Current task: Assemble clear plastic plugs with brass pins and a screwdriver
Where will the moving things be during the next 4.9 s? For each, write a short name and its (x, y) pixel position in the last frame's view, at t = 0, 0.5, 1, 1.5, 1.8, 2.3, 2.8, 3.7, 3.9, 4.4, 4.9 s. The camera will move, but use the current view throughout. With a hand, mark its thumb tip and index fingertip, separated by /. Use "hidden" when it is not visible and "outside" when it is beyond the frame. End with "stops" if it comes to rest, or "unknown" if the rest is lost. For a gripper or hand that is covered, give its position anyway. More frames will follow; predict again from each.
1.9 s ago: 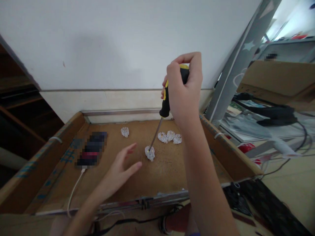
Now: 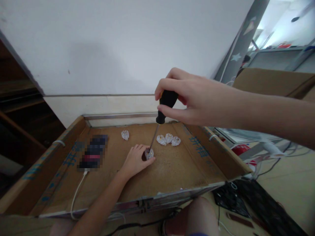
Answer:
black and yellow screwdriver: (160, 119) (163, 121) (164, 125) (162, 122) (163, 122) (165, 123) (163, 122) (162, 124) (162, 121) (162, 123) (162, 125)
right hand: (165, 111)/(156, 103) (166, 117)/(157, 102) (164, 117)/(158, 105) (169, 115)/(157, 109) (171, 115)/(152, 103) (170, 115)/(159, 104) (167, 118)/(159, 106) (166, 119)/(159, 107) (167, 119)/(157, 105) (167, 118)/(156, 104) (167, 117)/(154, 103)

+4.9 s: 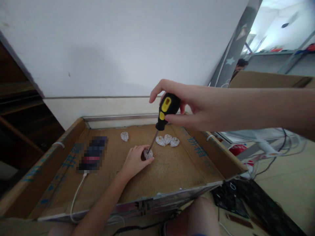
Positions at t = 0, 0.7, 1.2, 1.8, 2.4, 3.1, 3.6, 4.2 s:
black and yellow screwdriver: (160, 125) (159, 122) (158, 122) (157, 125) (159, 123) (163, 122) (165, 121) (168, 118)
clear plastic plug cover: (149, 154) (147, 153) (148, 150) (156, 151) (153, 154) (150, 153) stops
left hand: (152, 158)/(150, 147) (152, 158)/(150, 147) (152, 158)/(149, 147) (112, 146)/(105, 138) (155, 157)/(153, 149) (153, 156)/(151, 148) stops
right hand: (166, 118)/(153, 104) (160, 118)/(154, 107) (158, 112)/(151, 105) (153, 111)/(151, 106) (155, 107)/(155, 100) (164, 109)/(158, 98) (170, 108)/(163, 99) (173, 104)/(166, 92)

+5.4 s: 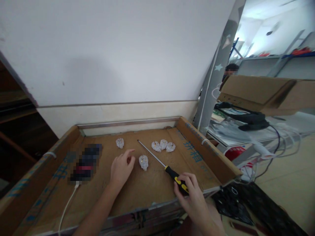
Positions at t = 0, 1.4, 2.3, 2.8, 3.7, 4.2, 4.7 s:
black and yellow screwdriver: (169, 170) (173, 164) stops
clear plug base with brass pins: hidden (142, 153) (140, 146) (139, 147) (144, 147) (143, 147) (142, 145)
left hand: (131, 157)/(134, 151) (143, 164)/(139, 156) (137, 150)/(138, 148) (136, 148)/(136, 148) (134, 152)/(136, 152) (133, 153)/(133, 153) (131, 150)/(132, 149)
right hand: (179, 182)/(178, 180) (142, 150)/(141, 149) (141, 145)/(139, 143) (139, 146)/(137, 145) (146, 146)/(144, 144) (145, 149)/(143, 143) (144, 145)/(143, 142)

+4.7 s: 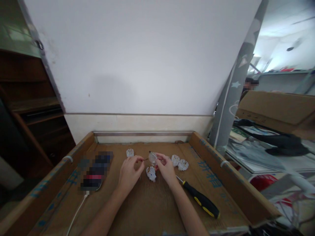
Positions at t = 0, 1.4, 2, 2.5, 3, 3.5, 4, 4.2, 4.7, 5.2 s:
clear plastic plug cover: (151, 174) (151, 174) (151, 174) (151, 174) (151, 174) (151, 174) (151, 174) (151, 174) (151, 174) (150, 183)
small brass pin: (146, 159) (146, 161) (147, 163) (148, 165) (147, 163) (147, 160) (148, 161) (149, 162) (152, 165) (154, 168)
left hand: (142, 162)/(143, 161) (144, 162)/(144, 161) (149, 171)/(152, 167) (147, 166)/(148, 166) (145, 166)/(149, 163) (145, 162)/(145, 159) (146, 163)/(147, 161) (146, 164)/(148, 162) (148, 167)/(150, 159) (150, 171)/(154, 168)
right hand: (155, 159)/(153, 155) (149, 164)/(148, 158) (157, 157)/(157, 151) (155, 158)/(154, 153) (152, 160)/(150, 155) (152, 161)/(149, 157) (152, 161)/(150, 156) (152, 161)/(149, 156) (158, 155)/(158, 150) (159, 154)/(159, 150)

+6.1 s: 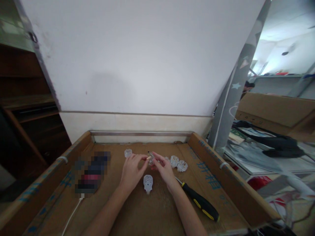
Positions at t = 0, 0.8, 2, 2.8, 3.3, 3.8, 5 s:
clear plastic plug cover: (148, 184) (148, 184) (149, 183) (144, 168) (142, 167) (143, 165) (144, 161)
clear plug base with brass pins: (151, 160) (151, 162) (159, 156) (150, 162) (145, 164) (143, 163) (144, 161)
left hand: (147, 160)/(147, 159) (148, 162)/(149, 161) (152, 193)/(149, 168) (146, 176)/(144, 161) (147, 174)/(145, 160) (141, 161)/(142, 157) (142, 163)/(144, 158)
right hand: (152, 159)/(152, 153) (151, 162)/(149, 155) (163, 154)/(161, 154) (148, 161)/(148, 160) (145, 166)/(145, 161) stops

